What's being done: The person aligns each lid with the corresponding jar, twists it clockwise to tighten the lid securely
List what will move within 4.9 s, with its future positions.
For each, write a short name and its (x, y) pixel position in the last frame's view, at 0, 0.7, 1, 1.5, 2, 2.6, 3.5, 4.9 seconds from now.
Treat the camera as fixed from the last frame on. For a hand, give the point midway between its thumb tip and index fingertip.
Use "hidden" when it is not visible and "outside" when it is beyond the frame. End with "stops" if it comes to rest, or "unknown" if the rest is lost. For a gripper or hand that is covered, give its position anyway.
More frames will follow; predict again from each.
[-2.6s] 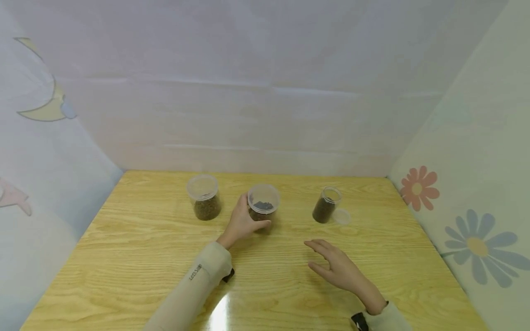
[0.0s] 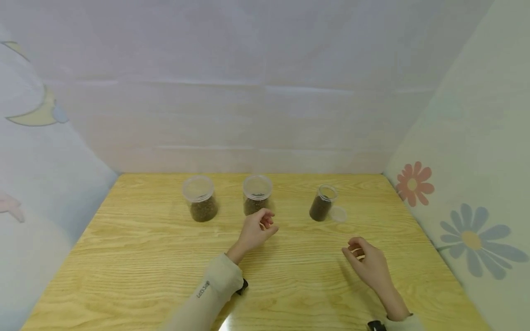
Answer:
left hand: (282, 223) (310, 211) (319, 205) (325, 200) (332, 197) (332, 198) (332, 198) (332, 205)
right hand: (351, 248) (354, 243) (356, 244) (356, 245) (356, 243) (354, 222) (340, 213) (349, 219)

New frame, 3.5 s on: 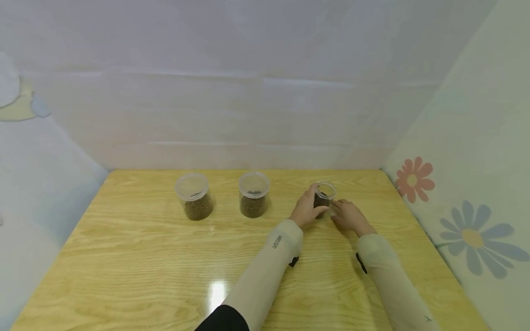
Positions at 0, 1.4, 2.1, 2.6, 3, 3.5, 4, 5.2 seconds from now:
narrow clear jar with dark contents: (322, 200) (320, 207) (311, 217) (301, 223) (291, 226) (275, 229) (261, 230) (244, 233)
small clear round lid: (336, 211) (343, 218) (333, 226) (323, 229) (313, 232) (300, 232) (289, 234) (279, 233)
left hand: (331, 196) (330, 203) (321, 215) (311, 221) (301, 224) (286, 225) (272, 227) (252, 235)
right hand: (338, 210) (348, 217) (338, 226) (326, 229) (315, 232) (301, 233) (291, 234) (281, 232)

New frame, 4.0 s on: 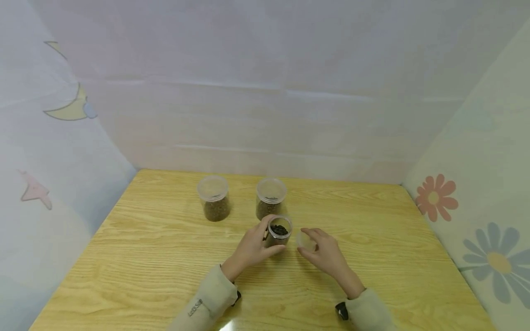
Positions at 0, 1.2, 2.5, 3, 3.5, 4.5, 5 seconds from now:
narrow clear jar with dark contents: (277, 234) (261, 235) stops
small clear round lid: (304, 241) (294, 239) (277, 234) stops
left hand: (287, 232) (268, 238) (269, 242) stops
right hand: (305, 241) (296, 238) (278, 235) stops

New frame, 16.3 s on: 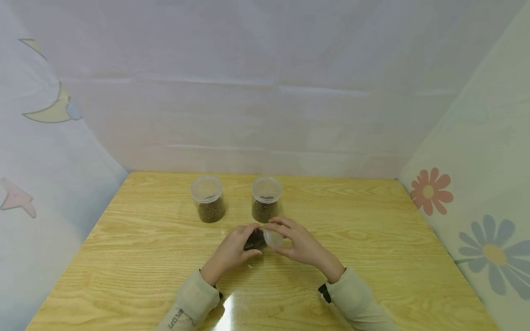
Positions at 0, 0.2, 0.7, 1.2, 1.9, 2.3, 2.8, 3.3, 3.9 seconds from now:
narrow clear jar with dark contents: (258, 238) (259, 238) (259, 239) (261, 239) (262, 237) (264, 235) (274, 233) (296, 223) (311, 211)
small clear round lid: (273, 236) (274, 236) (274, 236) (276, 235) (276, 234) (272, 230) (279, 225) (300, 213) (314, 201)
left hand: (266, 241) (266, 241) (267, 242) (267, 242) (269, 241) (270, 238) (282, 235) (304, 222) (318, 211)
right hand: (274, 240) (274, 239) (275, 239) (275, 238) (283, 235) (315, 253) (332, 266) (335, 270) (338, 272)

